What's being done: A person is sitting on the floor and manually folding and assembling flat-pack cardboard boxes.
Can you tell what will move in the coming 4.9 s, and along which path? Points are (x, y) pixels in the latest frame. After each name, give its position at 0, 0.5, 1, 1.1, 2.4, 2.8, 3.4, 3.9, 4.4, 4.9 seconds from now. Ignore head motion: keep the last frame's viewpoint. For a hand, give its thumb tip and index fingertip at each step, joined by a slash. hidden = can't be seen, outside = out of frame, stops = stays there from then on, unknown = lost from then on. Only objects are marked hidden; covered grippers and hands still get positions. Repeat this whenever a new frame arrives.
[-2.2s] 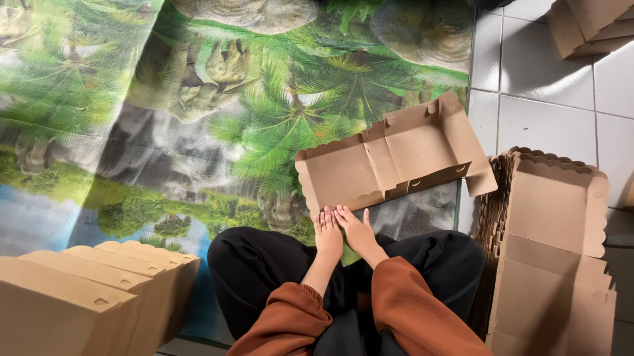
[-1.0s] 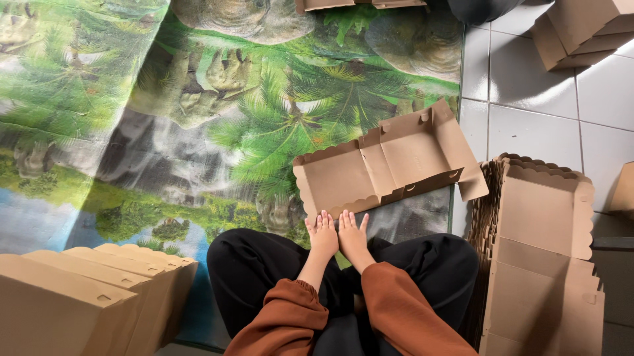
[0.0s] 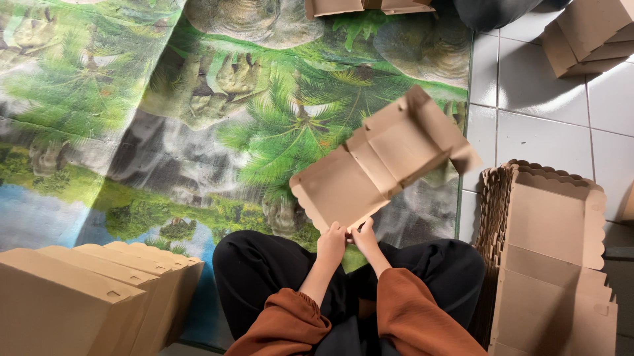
brown cardboard box with scalloped lid: (376, 161) (345, 150) (345, 149) (345, 148) (346, 150) stops
left hand: (344, 236)/(343, 237) (344, 238)/(344, 221) (340, 244)/(342, 222) (340, 243)/(342, 222) (322, 230)/(320, 228) (328, 224)/(327, 226) (355, 235)/(365, 222) (361, 239)/(364, 221) (341, 229)/(328, 209) (325, 221)/(324, 209)
right hand: (351, 228)/(363, 220) (375, 214)/(386, 203) (362, 247)/(363, 231) (365, 248)/(364, 232) (365, 231)/(364, 233) (372, 226)/(374, 228) (372, 226)/(382, 215) (371, 241)/(369, 219) (377, 248)/(376, 222) (374, 239)/(376, 221)

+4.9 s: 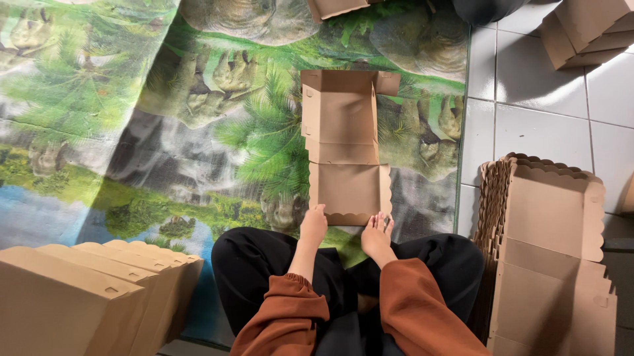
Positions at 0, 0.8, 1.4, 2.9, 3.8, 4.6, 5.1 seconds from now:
brown cardboard box with scalloped lid: (345, 150) (344, 155) (326, 162) (317, 188) (317, 189) (325, 192) (341, 186)
left hand: (324, 218)/(323, 205) (316, 227)/(317, 232) (327, 217)/(331, 216) (332, 230)/(333, 215) (352, 233)/(344, 210) (346, 224)/(356, 213) (336, 227)/(338, 215)
right hand: (373, 235)/(374, 217) (338, 226)/(335, 236) (384, 219)/(380, 219) (360, 234)/(352, 207) (397, 233)/(389, 209) (366, 210)/(369, 209) (358, 237)/(360, 238)

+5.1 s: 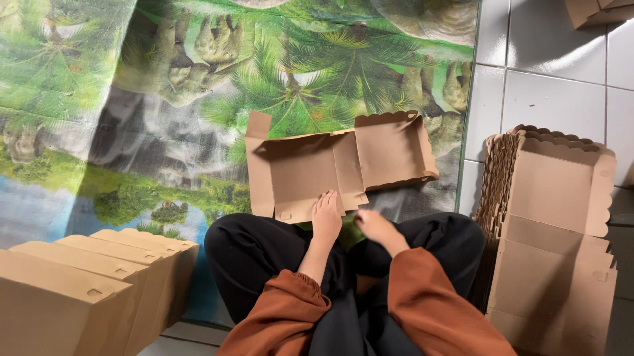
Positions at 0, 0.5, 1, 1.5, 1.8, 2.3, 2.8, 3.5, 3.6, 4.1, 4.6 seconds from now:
brown cardboard box with scalloped lid: (339, 164) (338, 162) (339, 158) (365, 146) (374, 145) (373, 146) (373, 143) (372, 143) (372, 145) (360, 139) (352, 129)
left hand: (335, 207)/(336, 194) (337, 209)/(340, 193) (342, 213)/(340, 191) (332, 203)/(335, 190) (312, 207)/(310, 192) (307, 207)/(306, 192) (322, 205)/(325, 187) (319, 211)/(314, 183) (320, 203)/(306, 180) (340, 219)/(344, 211) (306, 181)/(301, 177)
right hand: (358, 217)/(360, 218) (362, 218)/(345, 188) (360, 212)/(346, 187) (387, 194)/(375, 169) (392, 195)/(387, 176) (347, 216)/(334, 195) (349, 208)/(328, 183) (377, 197)/(368, 177) (374, 199)/(367, 184) (346, 198)/(371, 180) (390, 188)/(391, 159)

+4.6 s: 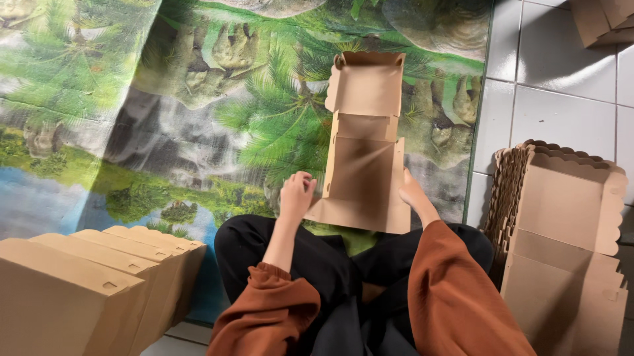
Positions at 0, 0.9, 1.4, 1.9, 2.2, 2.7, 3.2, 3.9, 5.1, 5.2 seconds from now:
brown cardboard box with scalloped lid: (364, 135) (358, 136) (359, 136) (360, 137) (357, 136) (355, 136) (354, 136) (354, 139) (352, 143) (350, 144)
left hand: (316, 184)/(311, 181) (335, 194)/(328, 196) (321, 195)/(318, 195) (335, 201)/(330, 206) (340, 203)/(335, 206) (343, 202)/(334, 205) (340, 202)/(332, 205) (339, 205)/(333, 207) (321, 202)/(317, 198) (316, 203)/(314, 198)
right hand: (400, 195)/(401, 167) (332, 229)/(331, 217) (341, 226)/(345, 226) (349, 206)/(356, 207) (346, 199)/(349, 200) (345, 200)/(346, 200) (344, 199)/(344, 199) (339, 204)/(341, 198) (395, 194)/(393, 188) (411, 197)/(416, 189)

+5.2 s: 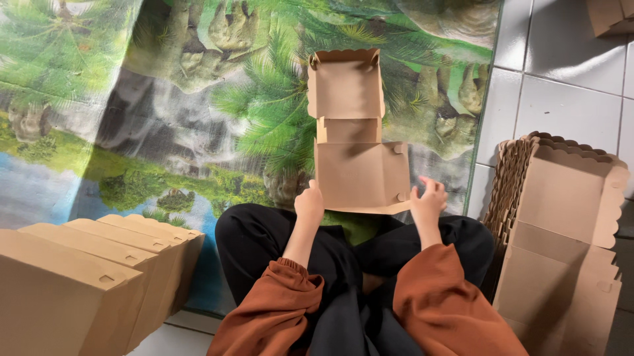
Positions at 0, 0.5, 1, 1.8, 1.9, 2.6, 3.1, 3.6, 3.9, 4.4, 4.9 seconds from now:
left hand: (315, 194)/(313, 190) (316, 201)/(314, 200) (313, 201)/(312, 197) (384, 236)/(380, 219) (385, 231)/(384, 221) (363, 208)/(360, 209) (365, 208)/(363, 209) (370, 214)/(367, 211) stops
right hand: (412, 190)/(418, 182) (406, 197)/(413, 187) (405, 200)/(409, 190) (392, 201)/(400, 188) (390, 200)/(397, 188) (378, 203)/(383, 196) (368, 210)/(379, 199) (369, 209)/(382, 200) (369, 210)/(382, 203) (371, 207)/(379, 202) (372, 206)/(376, 201)

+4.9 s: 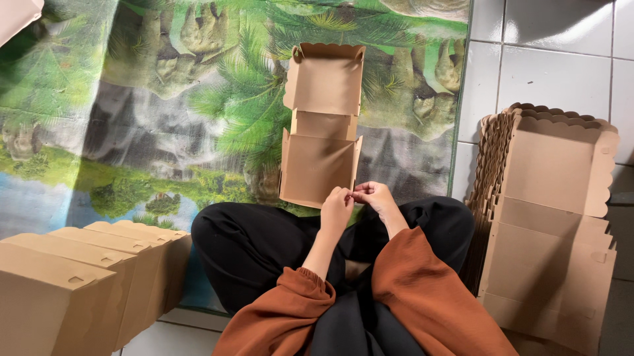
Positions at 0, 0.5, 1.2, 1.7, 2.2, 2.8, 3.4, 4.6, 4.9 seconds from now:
left hand: (350, 198)/(349, 196) (345, 195)/(348, 189) (337, 195)/(330, 183) (273, 172)/(272, 160) (293, 182)/(285, 174) (297, 195)/(295, 199) (297, 201)/(295, 207) (293, 147)/(292, 146) (293, 146)/(293, 145)
right hand: (351, 193)/(356, 188) (344, 187)/(357, 191) (357, 194)/(360, 193) (364, 190)/(375, 192) (363, 189)/(372, 191) (365, 193)/(370, 192) (368, 189)/(372, 189) (300, 125)/(300, 119) (298, 132)/(297, 130)

